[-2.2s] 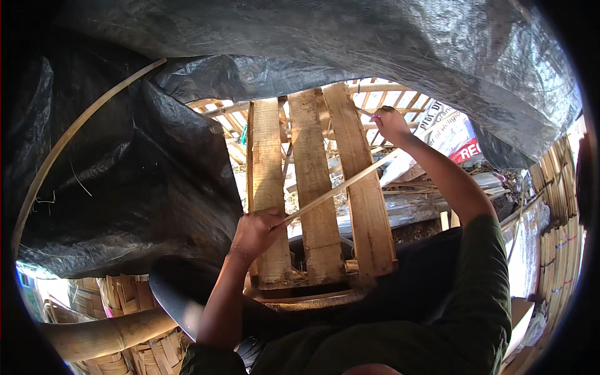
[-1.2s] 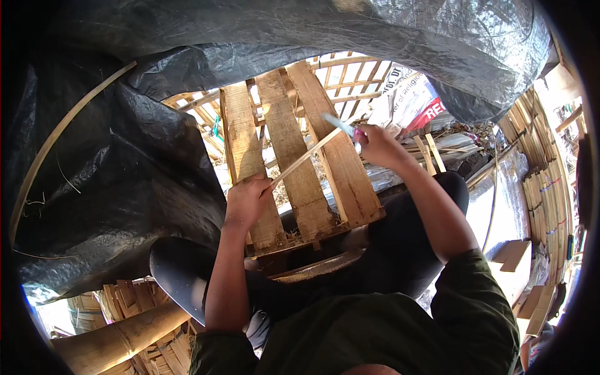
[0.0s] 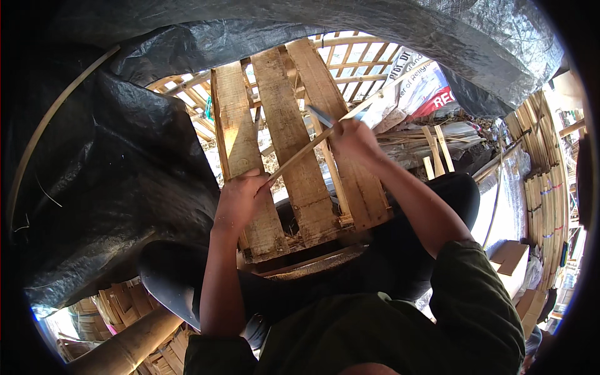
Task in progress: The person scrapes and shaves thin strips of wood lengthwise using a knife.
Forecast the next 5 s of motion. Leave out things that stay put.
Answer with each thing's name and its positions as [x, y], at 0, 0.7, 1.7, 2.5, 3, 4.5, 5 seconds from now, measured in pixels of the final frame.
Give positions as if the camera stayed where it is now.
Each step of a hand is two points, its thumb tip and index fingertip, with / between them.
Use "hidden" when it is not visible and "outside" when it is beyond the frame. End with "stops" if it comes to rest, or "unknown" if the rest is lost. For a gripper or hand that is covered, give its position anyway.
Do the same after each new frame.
long thin wood strip: [328, 132] [330, 131] [327, 136] [330, 136] [316, 146] [340, 127] [337, 125]
knife with pink handle: [328, 122] [337, 117] [336, 121] [345, 120] [343, 122] [345, 116] [359, 106]
left hand: [269, 183]/[265, 183] [271, 180]/[267, 180] [274, 181]/[269, 180] [273, 182]/[271, 179] [250, 187]/[247, 178] [272, 185]/[270, 179] [270, 182]/[263, 182]
right hand: [337, 120]/[344, 133] [342, 117]/[349, 125] [346, 117]/[355, 131] [347, 117]/[358, 131] [348, 121]/[358, 131] [350, 116]/[357, 128] [364, 108]/[368, 115]

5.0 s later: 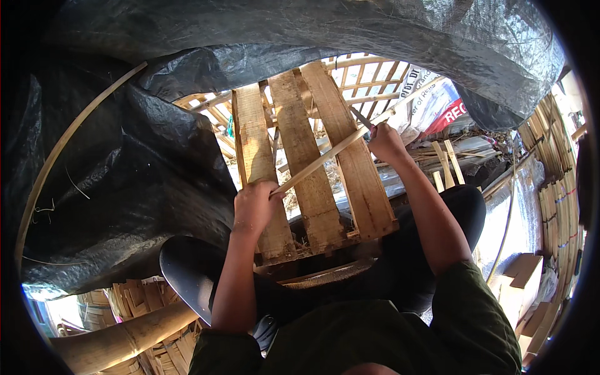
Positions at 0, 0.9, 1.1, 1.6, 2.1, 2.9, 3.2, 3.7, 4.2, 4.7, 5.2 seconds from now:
long thin wood strip: [345, 142] [346, 145] [345, 147] [343, 148] [343, 148] [339, 151] [340, 150] [339, 150] [334, 155] [333, 155] [338, 151]
knife with pink handle: [367, 125] [356, 133] [359, 133] [357, 135] [355, 136] [353, 137] [348, 137] [353, 138] [339, 137] [344, 135] [361, 128]
left hand: [283, 195]/[277, 194] [289, 192]/[286, 190] stops
right hand: [372, 126]/[376, 133] [358, 135]/[369, 147] [360, 134]/[368, 144] [361, 137]/[367, 145] [357, 140]/[365, 146] [350, 148]/[358, 151] [346, 146]/[355, 152] [359, 145]/[362, 150] [341, 143]/[342, 151] [347, 133]/[338, 139] [361, 132]/[359, 139]

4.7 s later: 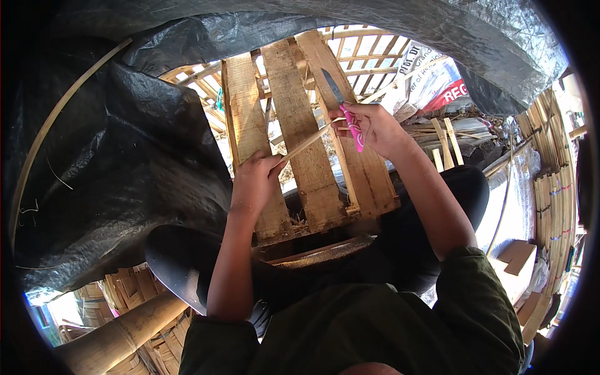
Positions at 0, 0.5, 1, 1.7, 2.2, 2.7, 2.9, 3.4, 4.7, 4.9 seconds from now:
long thin wood strip: [331, 126] [335, 122] [343, 117] [347, 118] [332, 124] [340, 117] [346, 116] [345, 114] [347, 118] [341, 119]
knife with pink handle: [343, 105] [360, 99] [365, 98] [366, 100] [333, 114] [360, 91] [380, 92] [369, 97] [372, 96] [352, 105]
right hand: [347, 102]/[336, 109] [360, 103]/[358, 110] [365, 96]/[373, 109] [363, 103]/[370, 112] [342, 112]/[348, 126] [364, 96]/[365, 102] [381, 90]/[384, 99] [375, 97]/[380, 111] [366, 98]/[374, 111] [359, 103]/[366, 117]

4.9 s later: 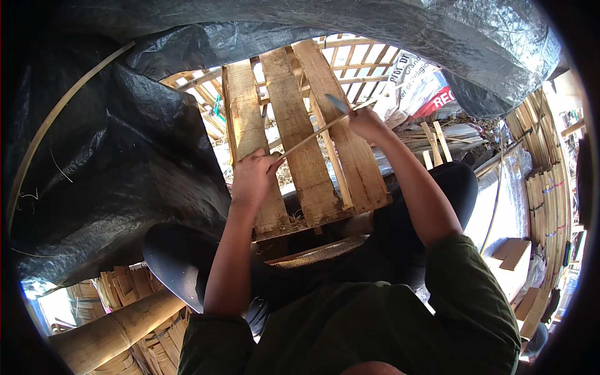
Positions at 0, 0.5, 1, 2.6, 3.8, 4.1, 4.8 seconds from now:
long thin wood strip: [336, 121] [337, 122] [333, 122] [326, 126] [335, 122] [335, 121] [327, 129]
knife with pink handle: [346, 110] [359, 104] [343, 112] [332, 114] [312, 132] [325, 120] [333, 116]
right hand: [352, 107]/[359, 121] [358, 113]/[360, 121] [346, 115]/[352, 124] [339, 129]/[341, 125] [325, 134]/[324, 127] [337, 122]/[341, 123] [340, 124]/[345, 122]

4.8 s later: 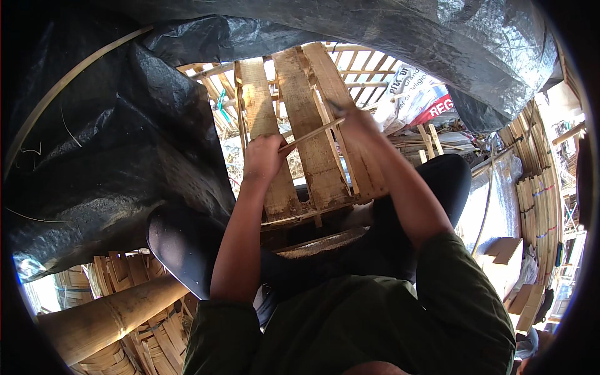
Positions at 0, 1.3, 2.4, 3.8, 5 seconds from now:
knife with pink handle: [341, 112] [353, 116] [347, 115] [357, 101] [365, 109]
left hand: [294, 145]/[282, 145] [297, 145]/[285, 144] [294, 147]/[282, 148] [281, 147]/[292, 145] [298, 150]/[301, 141]
right hand: [348, 120]/[351, 120] [359, 118]/[364, 127] [355, 116]/[357, 119] [361, 102]/[362, 106] [369, 108]/[376, 120]

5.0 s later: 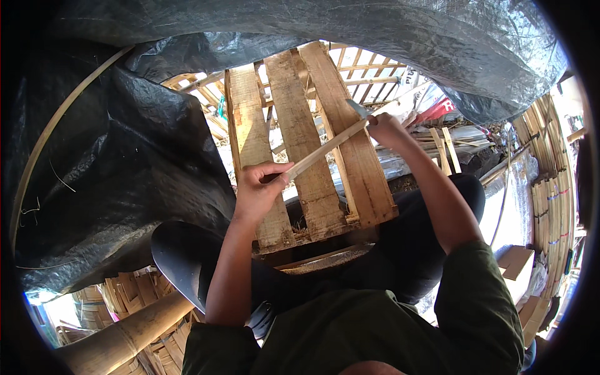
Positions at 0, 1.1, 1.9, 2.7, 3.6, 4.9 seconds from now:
long thin wood strip: [343, 137] [341, 145] [340, 147] [343, 152] [343, 164] [345, 141]
knife with pink handle: [367, 115] [363, 122] [361, 125] [362, 128] [363, 130] [368, 112]
left hand: [288, 175]/[291, 165] [286, 183]/[290, 169] [286, 183]/[292, 172] [298, 184]/[301, 175] [290, 203]/[293, 191] [292, 172]/[298, 168]
right hand: [371, 114]/[380, 126] [366, 122]/[373, 133] [361, 131]/[367, 150] [360, 138]/[368, 142] [363, 132]/[372, 144] [365, 120]/[374, 131]

